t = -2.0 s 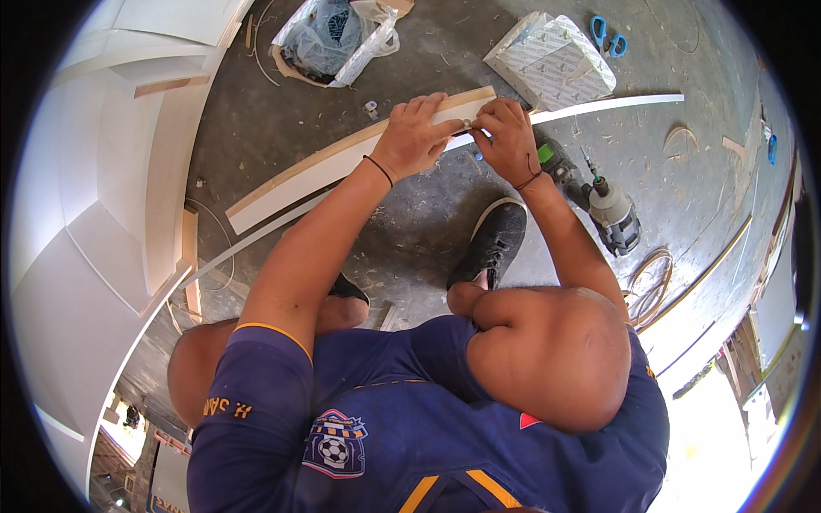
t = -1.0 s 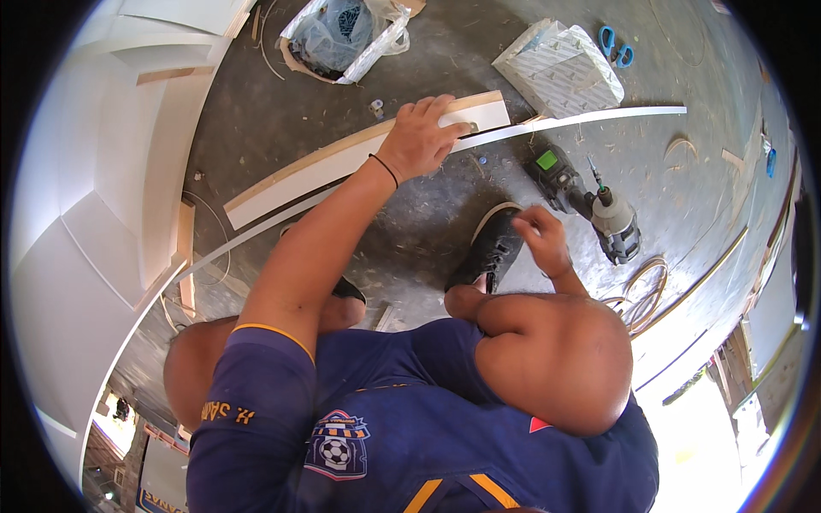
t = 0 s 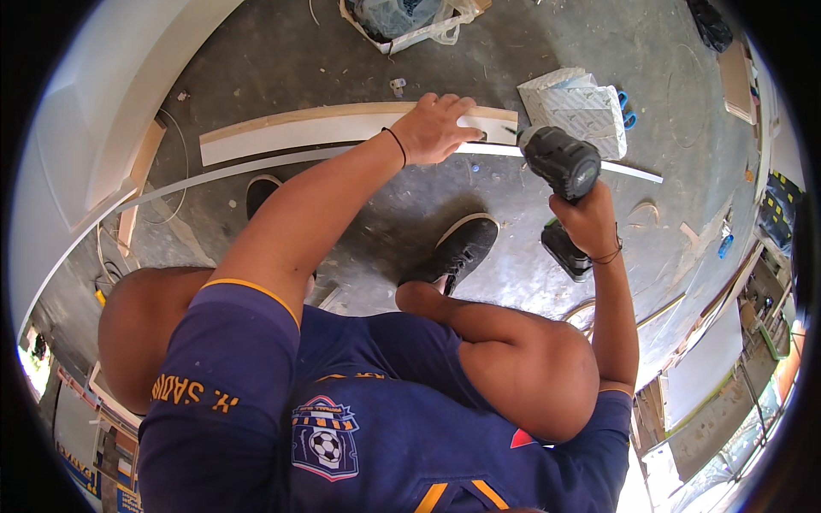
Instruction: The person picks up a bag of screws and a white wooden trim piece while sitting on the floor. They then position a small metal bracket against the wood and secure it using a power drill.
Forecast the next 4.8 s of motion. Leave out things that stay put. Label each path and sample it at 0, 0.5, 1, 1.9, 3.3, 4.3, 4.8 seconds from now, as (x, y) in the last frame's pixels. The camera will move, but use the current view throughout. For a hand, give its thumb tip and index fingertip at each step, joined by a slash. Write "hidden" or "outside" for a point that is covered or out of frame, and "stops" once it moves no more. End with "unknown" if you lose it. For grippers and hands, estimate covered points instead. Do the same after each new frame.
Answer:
black and green cordless drill: (564, 186) (550, 177) (551, 175) (545, 171) (540, 166) stops
right hand: (556, 198)/(556, 181) (546, 188)/(546, 172) (546, 187)/(547, 171) (543, 182)/(544, 167) (545, 177)/(546, 167) stops

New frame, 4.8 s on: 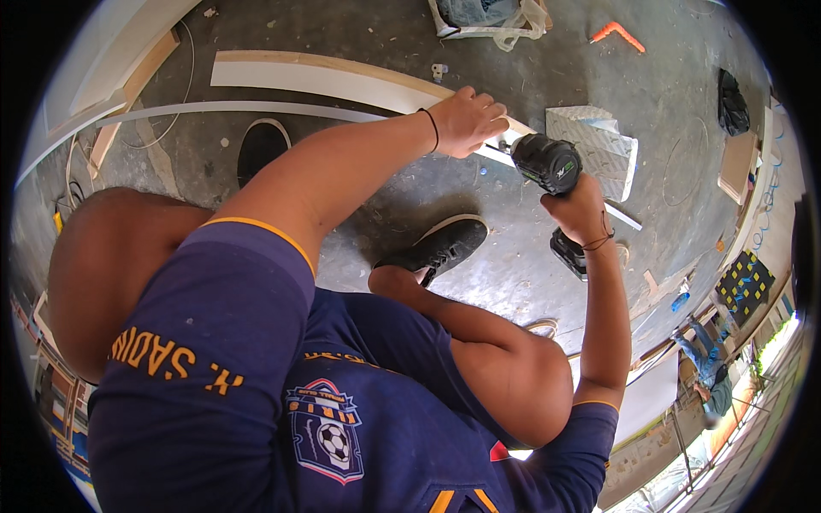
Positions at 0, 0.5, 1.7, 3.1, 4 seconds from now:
white wooden trim piece: (380, 86) (379, 90) (386, 79) (383, 75) (529, 106)
black and green cordless drill: (555, 189) (543, 199) (550, 195) (539, 184) (556, 231)
left hand: (476, 140)/(500, 128) (478, 156)/(508, 120) (487, 142)/(509, 130) (450, 195)/(471, 187) (507, 282)/(511, 280)
right hand: (549, 196)/(553, 187) (533, 205)/(534, 192) (543, 203)/(543, 185) (529, 186)/(541, 180) (565, 224)/(570, 217)

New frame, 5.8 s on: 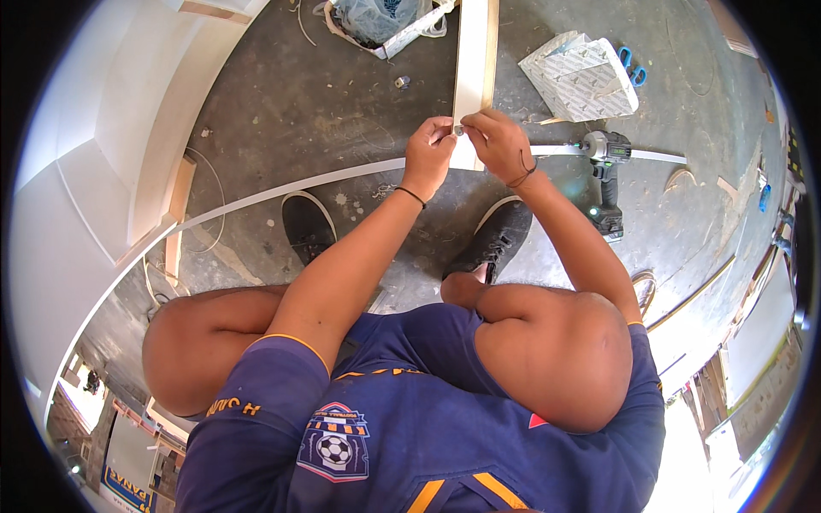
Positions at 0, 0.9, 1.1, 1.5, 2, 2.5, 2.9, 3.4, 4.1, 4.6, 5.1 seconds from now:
white wooden trim piece: (476, 45) (477, 47) (477, 47) (478, 47) (475, 49) (480, 51) (481, 46) (477, 42) (486, 50) (486, 43) (486, 28)
black and green cordless drill: (607, 177) (607, 177) (607, 177) (607, 177) (599, 176) (607, 179) (605, 182) (598, 200) (543, 162) (535, 158) (529, 158)
small metal bracket: (458, 130) (458, 132) (457, 131) (460, 131) (457, 132) (462, 133) (462, 132) (460, 133) (471, 133) stops
left hand: (454, 135)/(453, 123) (459, 137)/(454, 132) (460, 136)/(458, 124) (457, 141)/(455, 127) (452, 140)/(452, 130) (457, 139)/(457, 130) (458, 138)/(458, 129) (461, 137)/(461, 129) (468, 138)/(471, 129) stops
right hand: (469, 129)/(466, 124) (471, 139)/(467, 132) (472, 139)/(465, 132) (474, 139)/(466, 131) (606, 141)/(613, 133) (599, 177)/(616, 169) (597, 174)/(594, 169) (589, 212)/(583, 184) (541, 174)/(536, 157) (535, 171)/(530, 155) (529, 170)/(525, 153)

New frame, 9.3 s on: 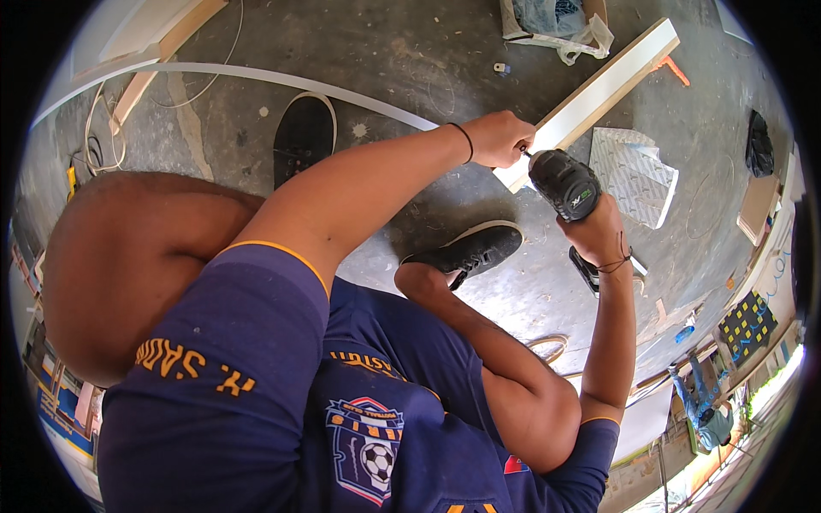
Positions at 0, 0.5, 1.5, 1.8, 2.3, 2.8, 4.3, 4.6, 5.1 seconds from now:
white wooden trim piece: (603, 92) (602, 95) (598, 97) (597, 97) (599, 98) (600, 105) (580, 98) (592, 113) (611, 131)
black and green cordless drill: (571, 205) (570, 203) (571, 210) (572, 208) (573, 207) (574, 207) (615, 264) (600, 296) (583, 295)
small metal bracket: (523, 150) (523, 148) (519, 149) (520, 146) (520, 148) (520, 148) (506, 130) (521, 141) (568, 185)
left hand: (514, 151)/(524, 147) (513, 151)/(523, 148) (513, 153)/(519, 145) (511, 148)/(522, 141) (513, 151)/(524, 143) (513, 149)/(525, 143) (504, 148)/(509, 133) (519, 156)/(529, 139) (560, 201)/(555, 161)
right hand: (564, 210)/(568, 197) (564, 210)/(568, 195) (559, 212)/(563, 195) (560, 213)/(562, 196) (561, 213)/(564, 195) (565, 212)/(568, 197) (584, 255)/(600, 244) (598, 284)/(607, 286) (572, 290)/(571, 289)

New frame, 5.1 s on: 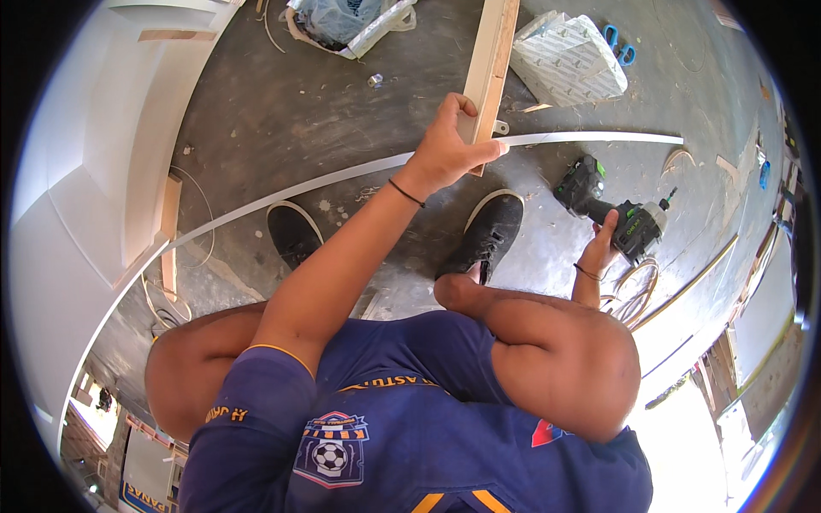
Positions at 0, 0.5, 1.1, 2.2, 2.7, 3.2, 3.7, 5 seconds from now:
white wooden trim piece: (494, 45) (495, 45) (521, 35) (470, 9) (509, 11) (532, 51) (410, 125) (368, 133)
small metal bracket: (502, 127) (506, 124) hidden (427, 77) (405, 137) (385, 199) hidden (236, 165)
left hand: (503, 148)/(474, 115) (465, 84)/(464, 94) (504, 88)/(508, 107) (449, 71)/(490, 80) (474, 114)/(491, 128) (466, 47)/(468, 44) (404, 120)/(413, 100) (380, 89)/(374, 82)
right hand: (611, 214)/(614, 212) (529, 185)/(524, 205) (553, 105)/(540, 130) (527, 112)/(524, 109) (552, 76)/(535, 62) (458, 107)/(507, 72) (526, 133)/(519, 117) (527, 155)/(534, 139)

